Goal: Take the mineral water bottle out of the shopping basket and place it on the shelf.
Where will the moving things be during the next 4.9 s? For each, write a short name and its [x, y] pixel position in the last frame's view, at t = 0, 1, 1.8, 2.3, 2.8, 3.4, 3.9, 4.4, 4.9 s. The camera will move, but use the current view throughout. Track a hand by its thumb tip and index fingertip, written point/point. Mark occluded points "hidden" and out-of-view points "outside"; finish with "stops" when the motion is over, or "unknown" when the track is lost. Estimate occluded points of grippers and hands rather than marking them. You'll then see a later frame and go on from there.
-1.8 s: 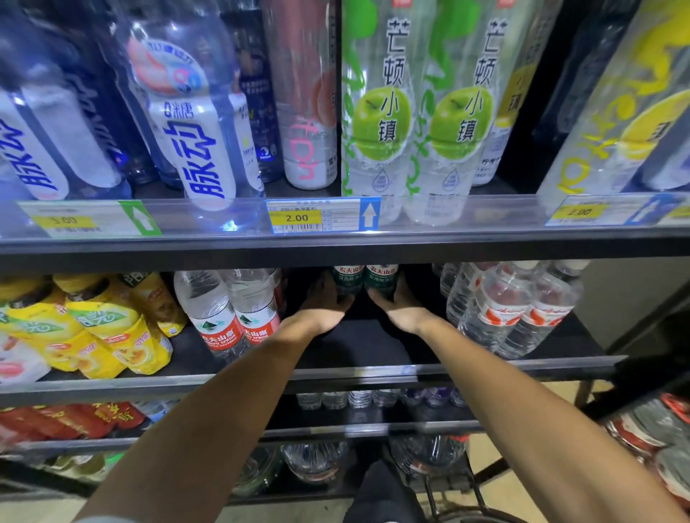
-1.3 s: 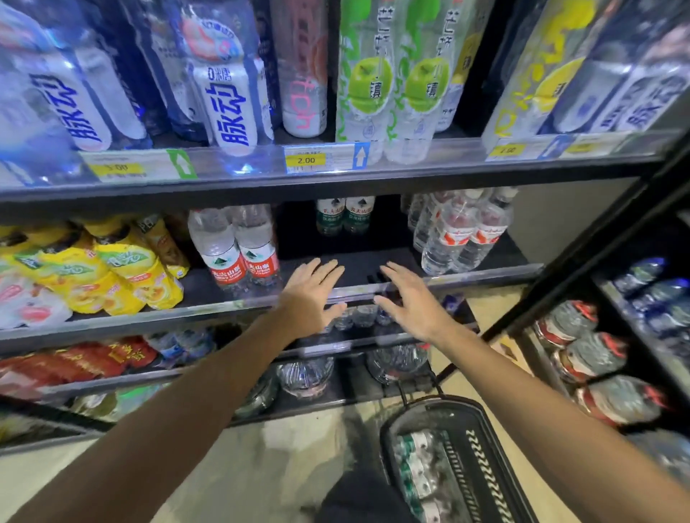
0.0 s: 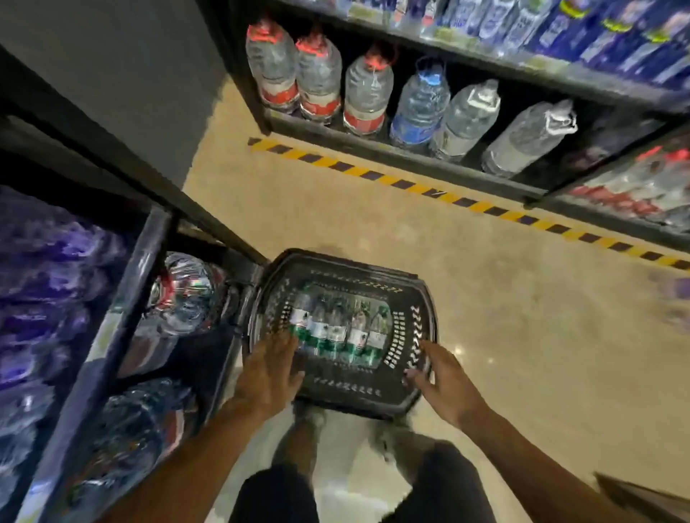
green-capped mineral water bottle: [301, 316] [304, 326] [323, 331] [304, 316] [193, 273] [53, 443] hidden hidden hidden
green-capped mineral water bottle: [377, 335] [377, 335] [373, 342] [364, 321] [360, 304] [273, 444] hidden hidden hidden
left hand: [305, 368]/[295, 330] [314, 335]/[303, 325] [331, 341]/[325, 329] [314, 329]/[304, 314] [186, 320]/[188, 267] outside/[33, 422] unknown
right hand: [411, 373]/[415, 348] [369, 351]/[372, 340] [363, 345]/[372, 344] [352, 333]/[363, 322] [327, 342]/[371, 285] outside/[261, 365] unknown

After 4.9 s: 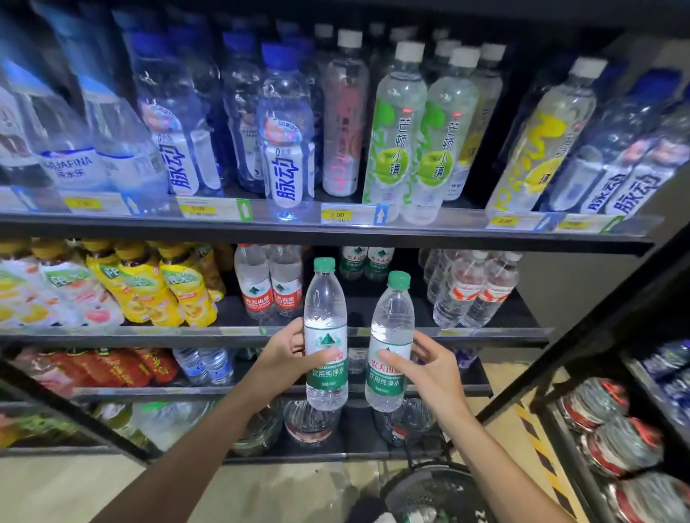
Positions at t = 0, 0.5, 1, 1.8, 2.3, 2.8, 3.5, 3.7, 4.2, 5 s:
green-capped mineral water bottle: [326, 335] [332, 322] [322, 305] [330, 297] [356, 276] [359, 275] [353, 273] [355, 271] [355, 261] [355, 261]
green-capped mineral water bottle: [390, 342] [390, 345] [394, 289] [386, 275] [386, 275] [386, 276] [383, 275] [382, 272] [381, 261] [382, 262]
left hand: [340, 352]/[332, 323] [346, 347]/[335, 312] [339, 330]/[324, 292] [341, 325]/[332, 288] [361, 301]/[353, 277] [365, 285]/[352, 258] [353, 292]/[338, 274] [350, 290]/[340, 270] [352, 278]/[343, 265] [361, 324]/[360, 287]
right hand: [381, 357]/[390, 332] [379, 363]/[391, 336] [380, 307]/[398, 274] [389, 281]/[397, 258] [391, 282]/[398, 257] [392, 285]/[397, 261] [383, 281]/[392, 271] [382, 278]/[388, 274] [380, 266]/[389, 267] [388, 319]/[400, 295]

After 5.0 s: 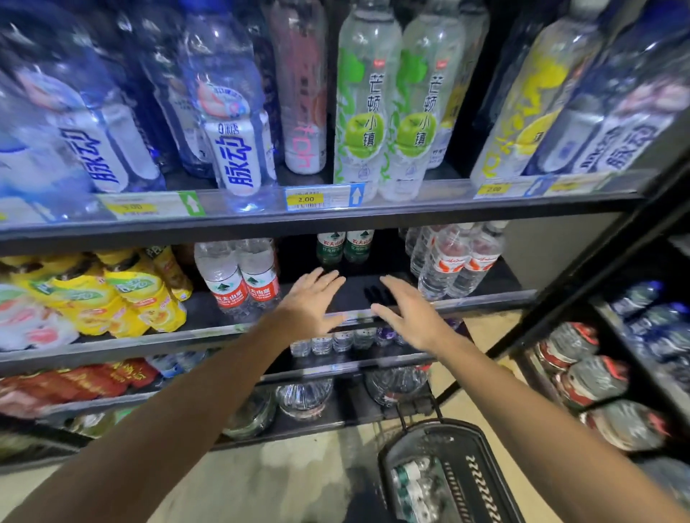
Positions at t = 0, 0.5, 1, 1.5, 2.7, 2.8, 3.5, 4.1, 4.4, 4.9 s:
green-capped mineral water bottle: hidden hidden [427, 519] [427, 519] [427, 519] [427, 519] outside [444, 513] [494, 489] [542, 452]
left hand: [346, 313]/[342, 272] [435, 432]/[441, 380] outside [480, 508]/[488, 485] [416, 521]/[428, 505] outside/[431, 508] outside outside/[444, 512] [499, 504]/[493, 480] [530, 465]/[545, 456]
right hand: [375, 304]/[385, 277] [488, 451]/[496, 411] outside outside outside outside outside outside outside [600, 519]/outside

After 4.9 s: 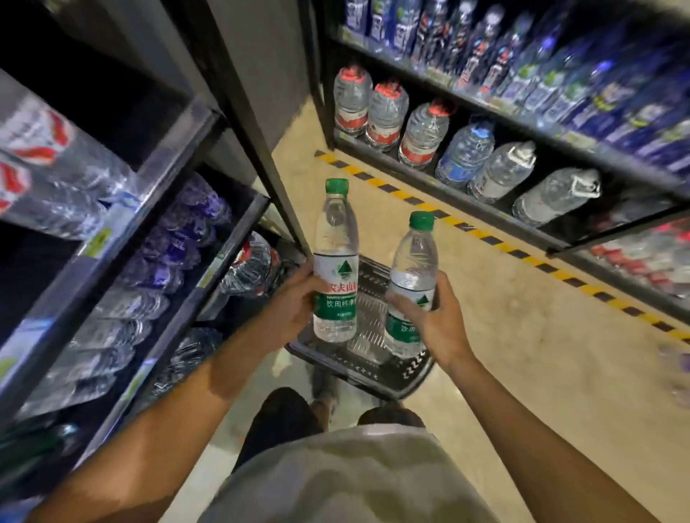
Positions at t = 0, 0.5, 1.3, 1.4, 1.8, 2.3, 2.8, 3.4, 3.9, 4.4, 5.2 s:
green-capped mineral water bottle: [336, 264] [304, 274] outside outside outside outside outside outside outside outside outside
green-capped mineral water bottle: [411, 287] [405, 300] [248, 450] outside outside outside outside outside outside outside outside
left hand: [329, 294]/[339, 266] [313, 297]/[313, 254] outside/[120, 492] outside outside outside outside outside outside outside outside
right hand: [389, 294]/[412, 271] [374, 301]/[396, 262] [220, 435]/[205, 383] [140, 519]/[140, 443] outside outside outside outside outside outside outside

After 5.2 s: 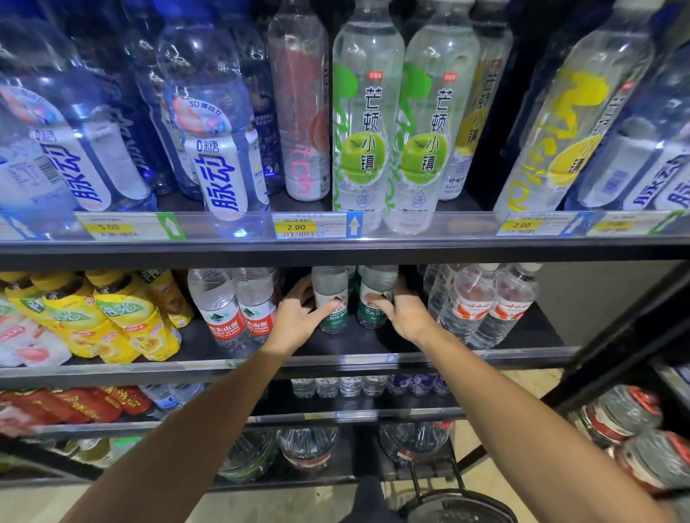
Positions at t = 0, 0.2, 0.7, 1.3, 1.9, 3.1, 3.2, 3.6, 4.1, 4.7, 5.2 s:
green-capped mineral water bottle: [331, 295] [333, 297] [335, 296] [341, 292] [343, 285] stops
left hand: [338, 304]/[331, 275] [342, 307]/[332, 275] [339, 325]/[321, 307] [338, 314]/[324, 296] [341, 320]/[323, 301] outside outside outside outside outside outside
right hand: [366, 297]/[380, 280] [365, 299]/[377, 285] [368, 305]/[390, 313] [373, 304]/[388, 306] [362, 316]/[384, 315] outside outside outside outside outside outside

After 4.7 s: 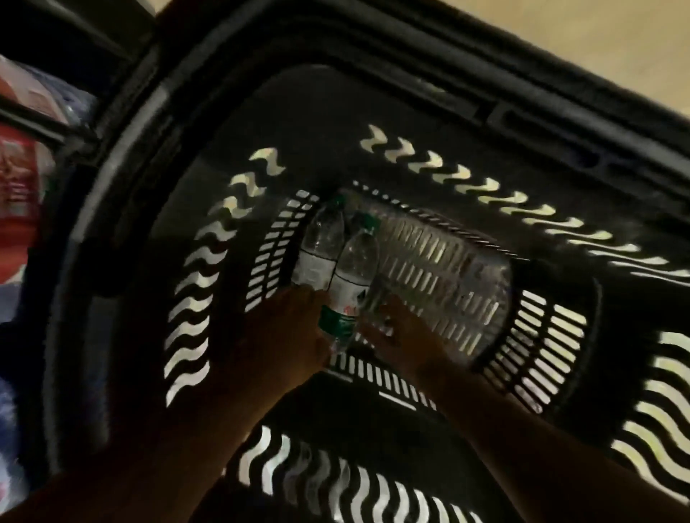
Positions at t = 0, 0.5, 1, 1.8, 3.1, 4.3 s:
green-capped mineral water bottle: [318, 257] [318, 257] [316, 254] [311, 502] hidden hidden
green-capped mineral water bottle: [350, 284] [375, 309] [471, 352] hidden hidden hidden
left hand: [334, 341]/[331, 292] [323, 323]/[307, 267] [343, 295]/[305, 253] unknown
right hand: [362, 329]/[373, 294] [359, 318]/[379, 308] [443, 366]/[460, 347] unknown

